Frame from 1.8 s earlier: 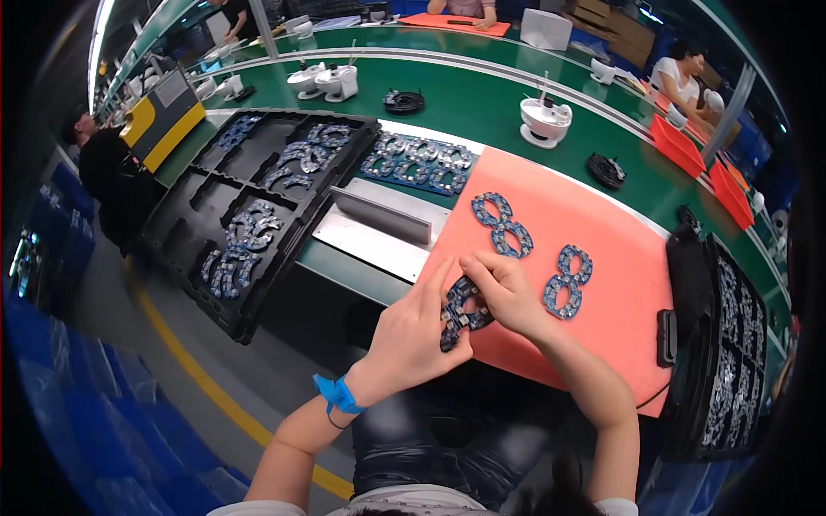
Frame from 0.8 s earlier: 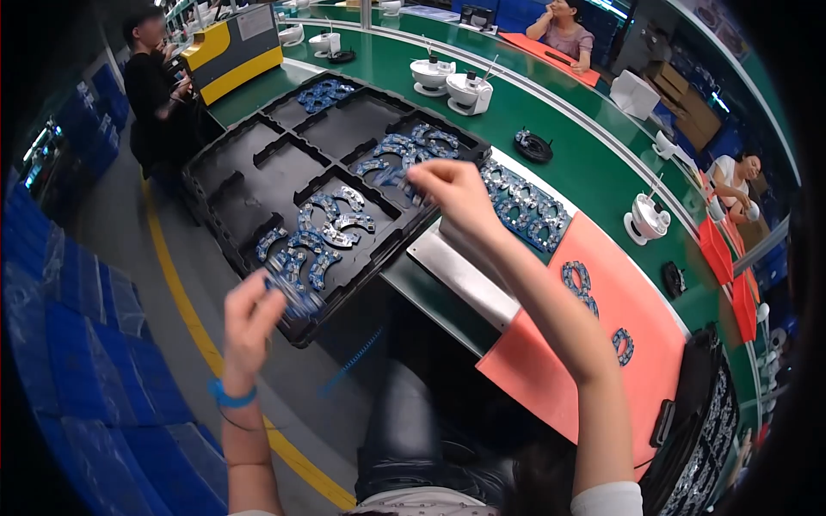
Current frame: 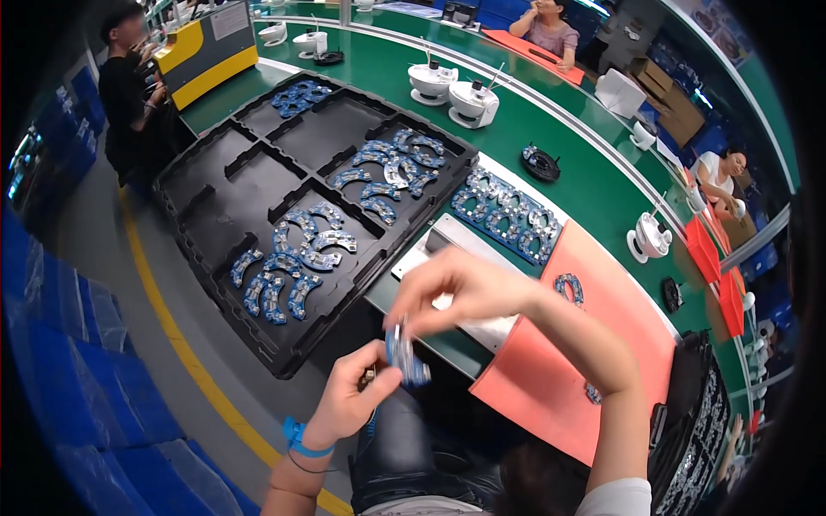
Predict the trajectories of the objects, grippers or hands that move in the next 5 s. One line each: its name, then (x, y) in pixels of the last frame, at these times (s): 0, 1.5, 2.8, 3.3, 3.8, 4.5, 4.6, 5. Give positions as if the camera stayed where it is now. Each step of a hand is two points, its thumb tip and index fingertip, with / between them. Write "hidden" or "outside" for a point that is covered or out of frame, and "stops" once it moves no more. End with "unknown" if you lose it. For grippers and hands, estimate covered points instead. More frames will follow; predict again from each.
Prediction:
blue figure-eight circuit board: (404, 357) (396, 320) (397, 344) (370, 330) hidden hidden hidden hidden
left hand: (391, 370)/(396, 369) (389, 338)/(364, 299) (404, 358)/(384, 322) (372, 335)/(345, 303) (360, 231)/(324, 200) (354, 241)/(325, 208) (355, 239)/(325, 207) (328, 230)/(329, 200)
right hand: (413, 313)/(397, 305) (420, 220)/(423, 228) (350, 167)/(348, 156) (369, 312)/(352, 309) (318, 161)/(314, 155) (302, 190)/(300, 186) (305, 191)/(303, 184) (410, 208)/(413, 198)

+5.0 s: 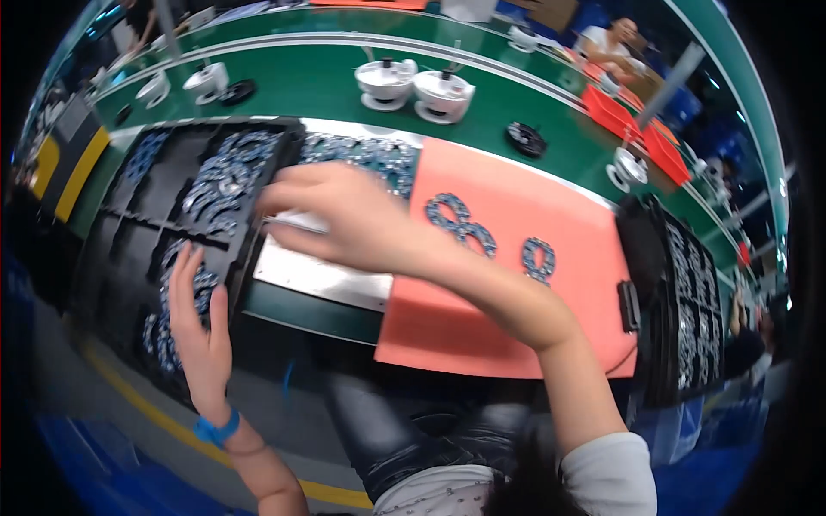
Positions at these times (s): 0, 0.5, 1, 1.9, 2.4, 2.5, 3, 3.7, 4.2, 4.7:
blue figure-eight circuit board: (538, 263) (532, 297) (511, 337) (241, 445) (103, 308) (112, 298) (107, 320) (112, 274) hidden hidden
blue figure-eight circuit board: (461, 224) (461, 224) (461, 224) (461, 224) (461, 224) (461, 224) (461, 224) (461, 224) (461, 224) (436, 239)
left hand: (219, 291)/(205, 257) (487, 357)/(463, 307) (479, 345)/(472, 321) (245, 435)/(249, 421) (108, 299)/(110, 319) (115, 288)/(115, 308) (102, 294)/(113, 281) (122, 265)/(113, 256) (116, 310)/(103, 293) (335, 375)/(312, 354)
right hand: (289, 230)/(287, 214) (545, 269)/(551, 266) (504, 292)/(488, 305) (223, 324)/(239, 342) (203, 233)/(214, 226) (206, 234)/(210, 220) (149, 299)/(153, 289) (128, 230)/(135, 224) (244, 162)/(271, 168) (425, 217)/(432, 207)

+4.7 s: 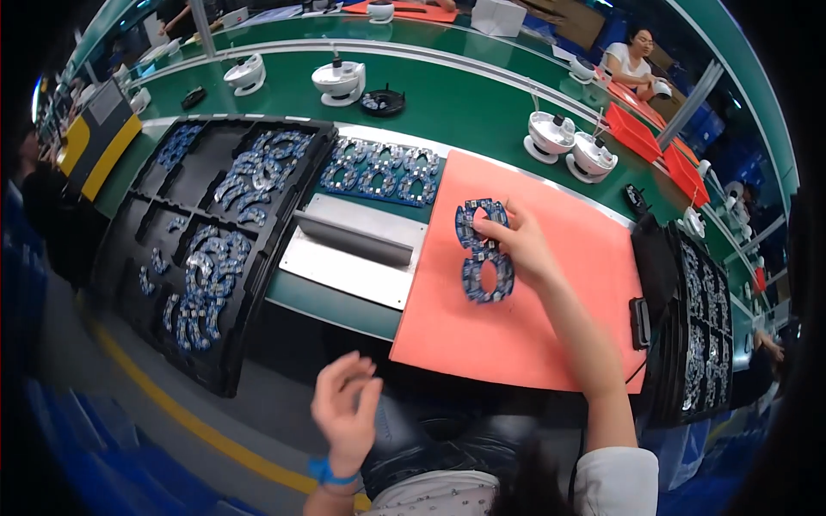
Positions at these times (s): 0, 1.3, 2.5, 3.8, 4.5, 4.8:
blue figure-eight circuit board: (484, 250) (232, 410) (138, 304) hidden hidden hidden
large blue multi-ring circuit board panel: (381, 172) (381, 172) (381, 172) (381, 172) (376, 167) (447, 148)
left hand: (371, 378)/(349, 354) (212, 377)/(229, 370) (135, 291)/(128, 288) (149, 308)/(141, 300) (403, 380)/(407, 376) (413, 259)/(423, 241)
right hand: (474, 229)/(481, 219) (258, 255)/(259, 277) (150, 317)/(158, 318) (206, 162)/(203, 152) (391, 205)/(395, 194) (417, 153)/(424, 141)

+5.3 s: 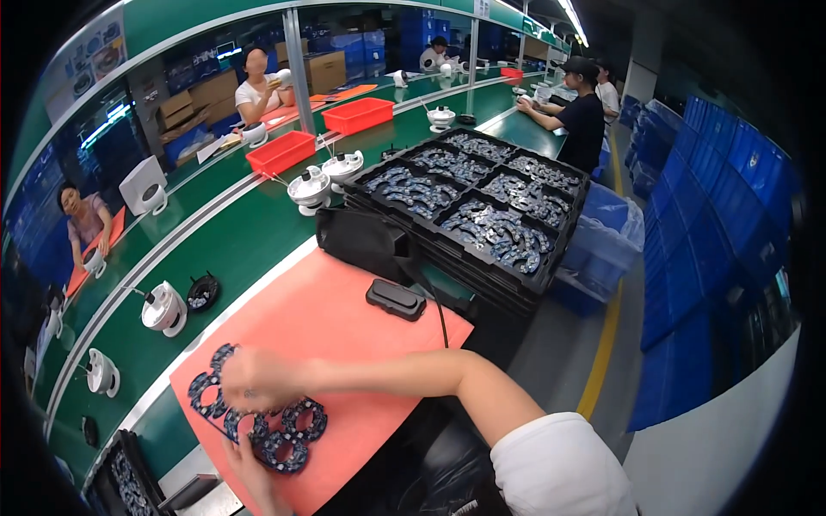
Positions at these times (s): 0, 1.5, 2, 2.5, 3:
large blue multi-ring circuit board panel: (256, 410) (283, 411) stops
left hand: (235, 433)/(231, 420) (368, 378)/(342, 369) (357, 374)/(340, 366) (323, 368)/(315, 362) (341, 379)/(325, 372)
right hand: (242, 402)/(245, 395) (261, 336)/(256, 320) (260, 336)/(255, 318) (257, 338)/(254, 318) (254, 341)/(250, 322)

